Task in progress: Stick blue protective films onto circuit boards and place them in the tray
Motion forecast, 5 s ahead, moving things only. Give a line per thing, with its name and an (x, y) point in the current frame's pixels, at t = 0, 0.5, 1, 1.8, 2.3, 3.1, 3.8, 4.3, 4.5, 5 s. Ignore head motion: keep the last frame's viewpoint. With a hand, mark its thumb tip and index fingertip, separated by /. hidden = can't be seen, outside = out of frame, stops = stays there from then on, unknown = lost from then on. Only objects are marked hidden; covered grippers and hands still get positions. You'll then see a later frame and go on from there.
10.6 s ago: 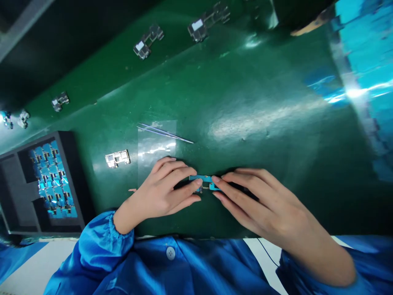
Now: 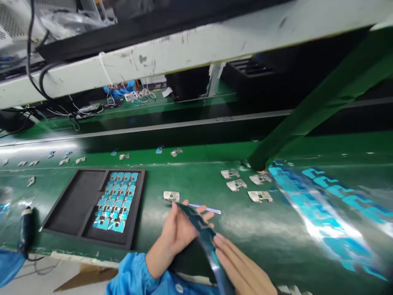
silver circuit board: (171, 196) (171, 196) (171, 196) (171, 196) (171, 196) (171, 196) (171, 196) (172, 200) (173, 201) (187, 192)
tweezers: (206, 209) (206, 209) (206, 209) (206, 209) (206, 209) (158, 184) (158, 188) stops
sheet of blue films: (208, 242) (180, 233) (182, 243) (197, 248) (216, 221) (203, 221) (200, 221) stops
blue protective film piece: hidden hidden hidden hidden hidden hidden (197, 200) (217, 183) (211, 176) (196, 191)
left hand: (178, 207)/(194, 204) (166, 195)/(174, 183) (165, 198)/(171, 195) (185, 200)/(188, 194) (196, 181)/(192, 170) (152, 193)/(153, 196) (193, 209)/(196, 205) (185, 215)/(185, 202) (167, 209)/(168, 197) (189, 202)/(184, 190)
right hand: (237, 262)/(221, 247) (195, 266)/(196, 237) (208, 250)/(173, 272) (211, 276)/(202, 261) (229, 244)/(224, 245) (218, 251)/(223, 264) (206, 209)/(198, 205) (222, 187)/(225, 185) (215, 182)/(217, 182) (202, 194)/(203, 194)

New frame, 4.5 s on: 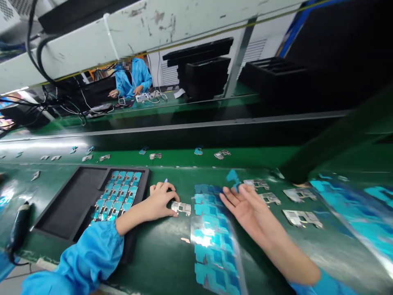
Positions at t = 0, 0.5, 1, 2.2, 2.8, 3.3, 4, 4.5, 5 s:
silver circuit board: (181, 208) (201, 199) (207, 212) (210, 211) (209, 213) stops
blue protective film piece: (234, 180) (211, 198) (206, 211) stops
left hand: (174, 217)/(176, 203) (203, 212)/(196, 196) (203, 221)/(203, 201) (207, 221)/(200, 202) (205, 225)/(202, 204) (207, 224)/(200, 206) (207, 224)/(201, 207) (207, 222)/(201, 206) (209, 221)/(199, 204)
right hand: (241, 188)/(242, 189) (223, 204)/(223, 204) (217, 212)/(221, 216) (221, 212)/(222, 214) (220, 212)/(220, 215) (219, 212)/(220, 215) (219, 213)/(220, 213) (219, 213)/(221, 214) (216, 210)/(220, 212)

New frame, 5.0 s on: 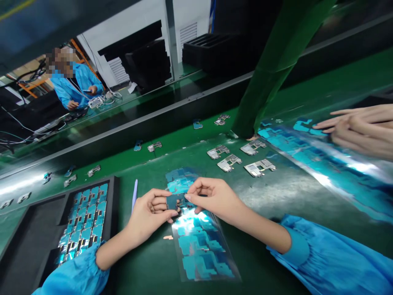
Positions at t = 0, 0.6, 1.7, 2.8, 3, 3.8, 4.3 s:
silver circuit board: (179, 202) (190, 172) (196, 156) stops
silver circuit board: (154, 147) (154, 147) (164, 146) (172, 166) (178, 165) (153, 156) (121, 163)
sheet of blue films: (196, 228) (196, 228) (196, 228) (196, 228) (198, 229) (171, 192) (143, 191)
blue protective film piece: (178, 202) (191, 170) (195, 156) stops
left hand: (181, 212)/(170, 196) (193, 170)/(183, 173) (165, 144)/(163, 140) (173, 187)/(170, 167) (177, 197)/(176, 167) (155, 172)/(151, 155) (130, 167)/(132, 151)
right hand: (185, 196)/(191, 196) (196, 173)/(194, 164) (222, 150)/(220, 145) (188, 192)/(180, 178) (189, 191)/(182, 185) (185, 260)/(189, 196) (137, 239)/(156, 190)

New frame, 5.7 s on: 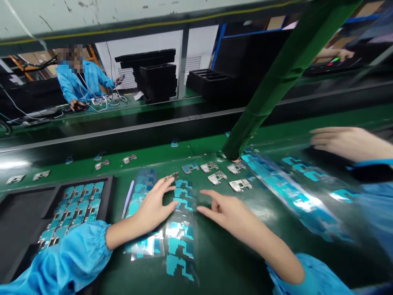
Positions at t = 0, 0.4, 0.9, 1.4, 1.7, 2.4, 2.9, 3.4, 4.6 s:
silver circuit board: (173, 177) (180, 168) (181, 175) (183, 178) (183, 177) (187, 186) (192, 191) stops
blue protective film piece: hidden hidden (187, 197) (185, 195) (187, 195) (190, 187) (192, 191) stops
left hand: (176, 201)/(176, 177) (184, 199)/(185, 169) (185, 195)/(186, 178) (185, 202)/(187, 181) (186, 198)/(188, 180) (188, 193)/(183, 177) (191, 198)/(188, 183) (191, 199)/(187, 184) (194, 202)/(187, 189)
right hand: (198, 206)/(196, 191) (189, 194)/(189, 181) (195, 194)/(190, 194) (193, 197)/(189, 195) (203, 195)/(198, 197) (201, 188)/(200, 188) (202, 191)/(201, 192) stops

